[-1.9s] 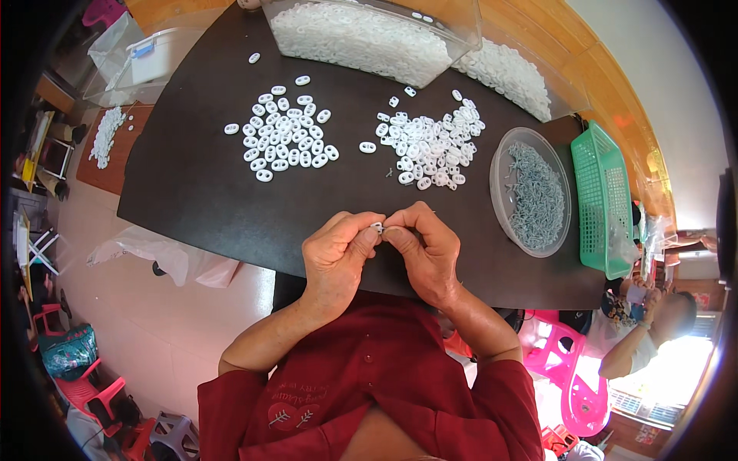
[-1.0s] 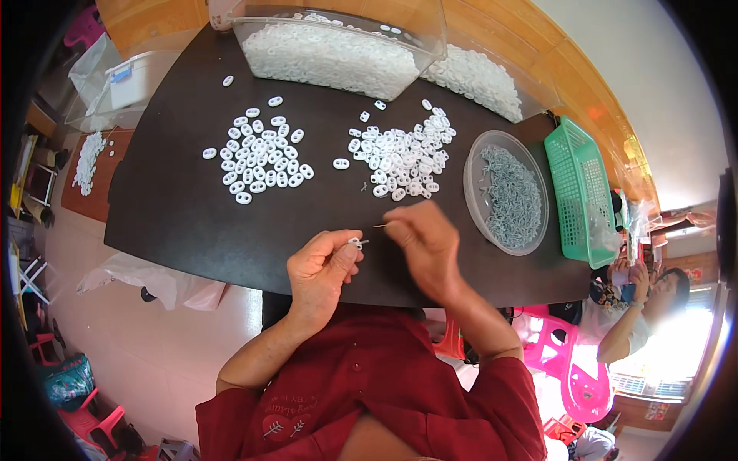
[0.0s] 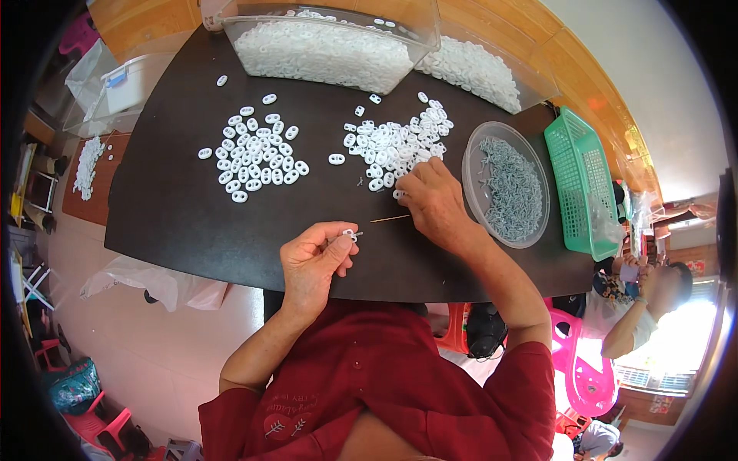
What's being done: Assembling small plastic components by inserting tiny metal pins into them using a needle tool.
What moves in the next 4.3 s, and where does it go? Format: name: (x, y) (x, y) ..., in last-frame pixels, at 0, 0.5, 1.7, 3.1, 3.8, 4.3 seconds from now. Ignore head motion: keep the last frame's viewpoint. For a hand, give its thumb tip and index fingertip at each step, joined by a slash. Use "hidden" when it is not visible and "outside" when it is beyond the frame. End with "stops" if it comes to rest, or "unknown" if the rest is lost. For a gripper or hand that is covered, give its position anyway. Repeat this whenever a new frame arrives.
small white plastic insert: (349, 235) (357, 232) (355, 232) (359, 235) (365, 238) (365, 243)
white oval two-hole shell: (399, 194) (392, 211) (367, 222) (361, 229) (366, 229) (367, 234)
left hand: (348, 236)/(353, 228) (355, 234)/(361, 221) (357, 236)/(361, 225) (360, 239)/(358, 213) (360, 234)/(364, 214) (357, 240)/(362, 221)
right hand: (407, 196)/(406, 190) (397, 212)/(394, 199) (376, 223)/(371, 211) (372, 226)/(367, 218) (368, 249)/(370, 222) (366, 251)/(369, 227)

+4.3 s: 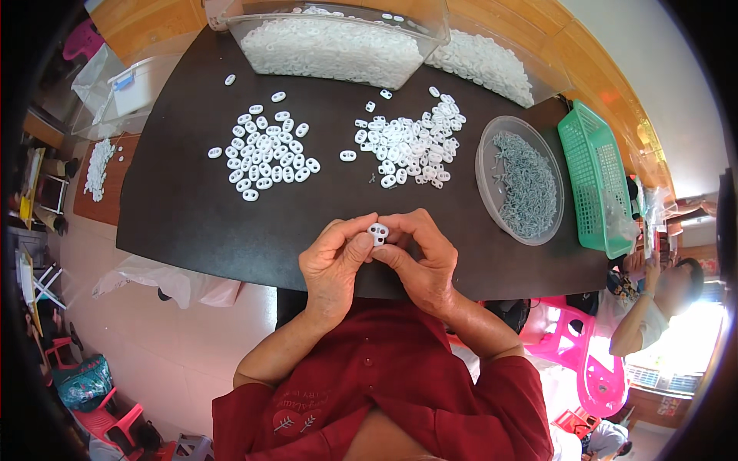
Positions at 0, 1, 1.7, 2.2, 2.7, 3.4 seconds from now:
small white plastic insert: (377, 240) (370, 245) (367, 247) (365, 251) (367, 249) (358, 239)
white oval two-hole shell: (378, 232) (371, 239) (367, 240) (366, 247) (369, 246) (360, 236)
left hand: (369, 237)/(373, 218) (360, 242)/(367, 228) (359, 248)/(363, 224) (358, 250)/(362, 233) (359, 248)/(364, 234) (348, 243)/(355, 224)
right hand: (378, 248)/(381, 223) (368, 254)/(377, 229) (362, 256)/(371, 229) (360, 256)/(371, 234) (360, 256)/(372, 236) (355, 247)/(367, 224)

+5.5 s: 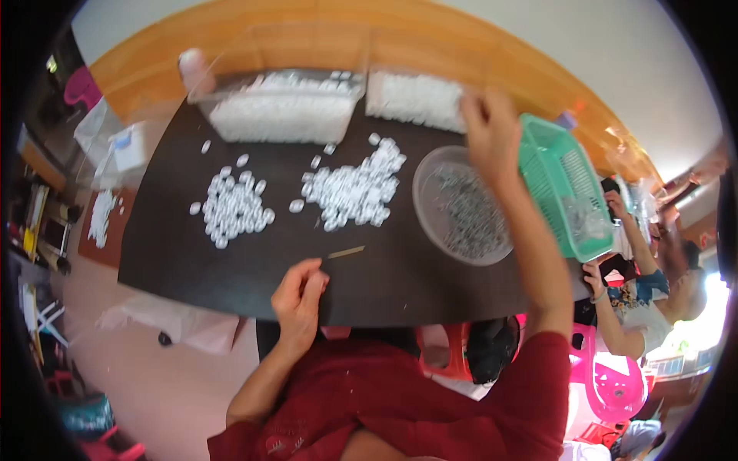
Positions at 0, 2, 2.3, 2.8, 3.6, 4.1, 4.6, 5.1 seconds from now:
tiny metal pin: hidden hidden (322, 234) hidden hidden hidden (341, 253) (336, 254)
left hand: (317, 276)/(316, 263) (313, 235)/(312, 235) (315, 233)/(314, 235) (321, 227)/(318, 225) (303, 222)/(306, 213) (341, 247)/(334, 254) (319, 154)/(328, 146) (321, 163)/(320, 161)
right hand: (468, 98)/(472, 100) (322, 235)/(321, 232) (324, 238)/(326, 236) (349, 230)/(349, 227) (365, 245)/(366, 243) (346, 260)/(347, 256) (351, 253)/(351, 250) (344, 256)/(346, 252)

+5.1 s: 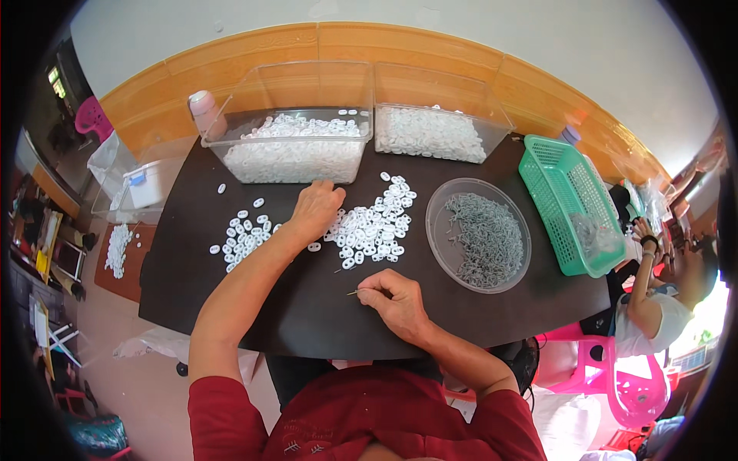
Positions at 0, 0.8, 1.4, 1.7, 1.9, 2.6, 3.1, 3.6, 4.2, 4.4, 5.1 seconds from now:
small white plastic insert: hidden (349, 294) (351, 294) (349, 295) (348, 296) (344, 307) (338, 303) (322, 300) (330, 296) stops
white oval two-hole shell: (314, 247) (314, 247) (314, 247) (314, 247) (314, 247) (314, 247) (314, 247) (317, 262) (321, 283) (323, 287) (342, 291)
tiny metal pin: (354, 293) (356, 295) (357, 295) (354, 297) (352, 298) (347, 301) (343, 303) (327, 300) (331, 299) (333, 299) (338, 299)
left hand: (335, 203)/(334, 201) (345, 290)/(348, 292) (347, 291)/(350, 295) (348, 292)/(349, 296) (347, 295)/(349, 297) (343, 306)/(345, 307) (333, 302)/(337, 299) (316, 298)/(321, 295) (321, 294)/(328, 293) (318, 295)/(326, 294) (326, 299)/(331, 295)
right hand: (363, 294)/(364, 290) (364, 300)/(362, 295) (364, 301)/(361, 296) (362, 301)/(360, 297) (360, 302)/(358, 298) (353, 308)/(353, 309) (354, 272)/(354, 269) (323, 247)/(323, 246) (330, 277)/(329, 272) (333, 287)/(330, 278) (354, 288)/(353, 280)

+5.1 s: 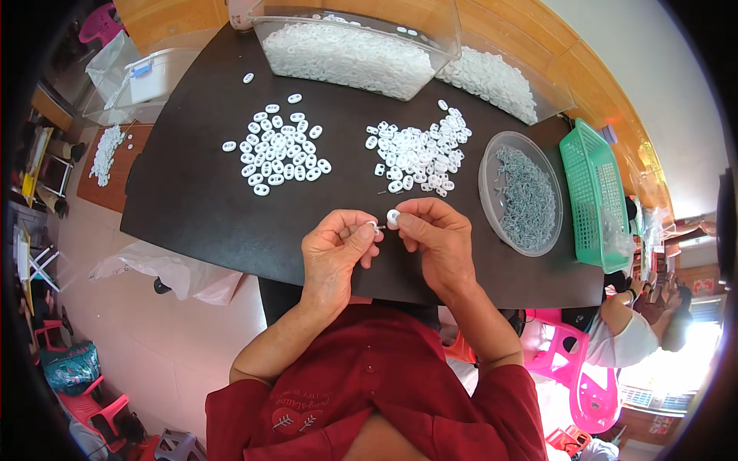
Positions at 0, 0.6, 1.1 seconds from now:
white oval two-hole shell: (393, 219) (384, 218) (377, 221)
right hand: (404, 217)/(401, 208) (394, 218)/(394, 208) (388, 227)/(388, 217)

